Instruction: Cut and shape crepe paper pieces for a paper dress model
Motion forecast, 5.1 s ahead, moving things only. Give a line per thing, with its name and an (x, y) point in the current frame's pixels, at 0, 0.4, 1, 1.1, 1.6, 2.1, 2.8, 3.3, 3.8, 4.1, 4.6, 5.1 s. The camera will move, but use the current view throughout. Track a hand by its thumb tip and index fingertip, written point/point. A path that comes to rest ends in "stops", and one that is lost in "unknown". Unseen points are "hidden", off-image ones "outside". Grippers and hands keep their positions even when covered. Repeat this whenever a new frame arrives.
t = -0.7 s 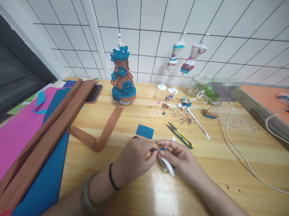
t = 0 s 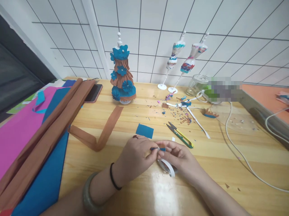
small blue and brown crepe paper bow: (159, 149) (161, 148) (159, 149) (158, 150) (162, 147) (165, 147) (167, 148) (166, 147) (161, 145) (162, 144) (162, 143) (164, 143)
left hand: (155, 148)/(157, 154) (155, 149)/(161, 155) (154, 146)/(157, 156) (154, 145)/(156, 156) (157, 151)/(163, 150) (162, 152)/(165, 151) (163, 155)/(165, 154) (162, 155)/(165, 154) (156, 145)/(162, 147) (156, 147)/(162, 148) (160, 147)/(164, 147) (159, 146)/(163, 145)
right hand: (159, 151)/(155, 145) (160, 152)/(158, 148) (159, 154)/(161, 151) (158, 154)/(160, 151) (161, 149)/(161, 149) (163, 149)/(161, 152) (166, 152)/(164, 154) (164, 152)/(163, 153) (165, 150)/(162, 148) (164, 150)/(163, 149) (165, 150)/(163, 145) (165, 148)/(161, 138)

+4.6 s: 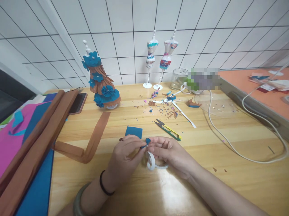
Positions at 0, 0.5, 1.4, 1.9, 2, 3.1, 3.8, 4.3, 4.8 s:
left hand: (145, 147)/(149, 146) (145, 146)/(149, 144) (146, 146)/(148, 147) (146, 146)/(149, 149) (146, 146)/(150, 147) (142, 149)/(149, 149) (143, 149)/(147, 153) (145, 150)/(147, 152) (142, 148)/(142, 151)
right hand: (149, 150)/(149, 144) (149, 148)/(147, 137) (149, 149)/(149, 141) (149, 149)/(149, 144) (150, 148)/(150, 145) (149, 150)/(147, 143) (146, 151)/(147, 141) (147, 150)/(147, 141) (147, 150)/(144, 140)

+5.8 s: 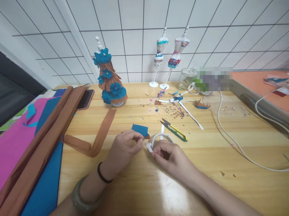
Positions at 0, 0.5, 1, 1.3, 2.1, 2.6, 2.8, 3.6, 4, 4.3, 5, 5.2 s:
small blue and brown crepe paper bow: (146, 137) (146, 141) (149, 143) (149, 144) (150, 145) (150, 146) (151, 146) (151, 141) (150, 141) (150, 142) (147, 138) (145, 136)
roll of white double-sided tape: (162, 143) (157, 150) (160, 155) stops
left hand: (142, 139)/(143, 142) (146, 140)/(146, 144) (148, 143)/(147, 147) (149, 143)/(148, 147) (150, 143)/(149, 148) (149, 145)/(148, 148) (150, 146)/(146, 143) (147, 146)/(151, 145) (145, 144)/(150, 146) (144, 144)/(148, 146) (145, 141)/(145, 139) (145, 139)/(142, 138)
right hand: (154, 154)/(158, 160) (152, 147)/(148, 139) (152, 147)/(153, 152) (153, 146)/(154, 152) (153, 147)/(152, 149) (151, 149)/(153, 152) (151, 149)/(152, 152) (152, 146)/(151, 146) (151, 146)/(151, 146) (151, 145)/(153, 141) (154, 143)/(154, 129) (158, 141)/(158, 129)

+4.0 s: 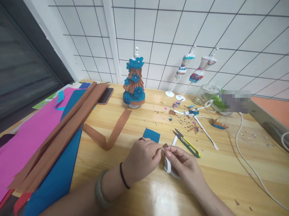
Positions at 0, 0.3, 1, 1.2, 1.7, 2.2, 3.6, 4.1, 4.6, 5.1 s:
small blue and brown crepe paper bow: (164, 147) (164, 148) (161, 143) (160, 142) (158, 140) (159, 141) (161, 143) (160, 145) stops
yellow and green thread snips: (187, 144) (187, 144) (187, 144) (187, 144) (185, 137) (170, 154) (167, 148) (167, 148) (165, 150) (164, 149)
left hand: (159, 149)/(163, 152) (158, 149)/(161, 152) (160, 146)/(159, 144) (160, 144)/(157, 143) (162, 143)/(155, 141) (160, 142)/(157, 142) (159, 146)/(160, 143) (156, 145)/(158, 143) stops
right hand: (166, 152)/(164, 153) (166, 151)/(167, 148) (169, 150)/(168, 137) (174, 149)/(173, 138) (187, 143)/(184, 140) (170, 160)/(164, 157) (166, 150)/(167, 148) (167, 151)/(166, 151) (167, 151)/(164, 156) (167, 150)/(164, 155)

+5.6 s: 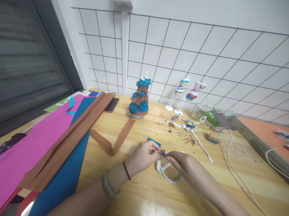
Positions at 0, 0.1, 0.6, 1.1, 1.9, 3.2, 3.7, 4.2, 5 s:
small blue and brown crepe paper bow: (162, 153) (162, 151) (159, 146) (159, 145) (161, 145) (168, 153) (168, 152) (168, 152) (166, 153)
roll of white double-sided tape: (172, 170) (172, 170) (174, 172) (193, 197) (203, 168) stops
yellow and green thread snips: (167, 156) (167, 157) (184, 167) (204, 186) hidden (185, 143) stops
left hand: (159, 152)/(160, 151) (160, 151)/(160, 150) (161, 148)/(156, 146) (158, 146)/(156, 146) (161, 148)/(159, 149) (168, 157)/(167, 159) (167, 157)/(166, 158) (167, 157)/(166, 157) (160, 156)/(163, 158)
right hand: (169, 157)/(165, 162) (169, 158)/(165, 162) (181, 166)/(179, 165) (196, 185)/(189, 178) unknown

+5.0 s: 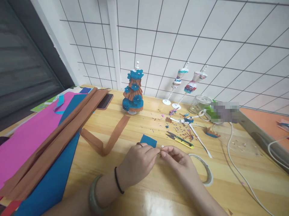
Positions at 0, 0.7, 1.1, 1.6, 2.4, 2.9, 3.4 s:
left hand: (154, 155)/(158, 157) (157, 155)/(162, 152) (156, 157)/(160, 157) (162, 160)/(160, 155) (159, 156)/(158, 155) (158, 155)/(158, 149) (159, 158)/(160, 161)
right hand: (162, 152)/(161, 152) (163, 156)/(161, 147) (161, 158)/(159, 155) (165, 159)/(162, 159) (165, 161)/(157, 156) (163, 157)/(160, 146) (163, 158)/(160, 145)

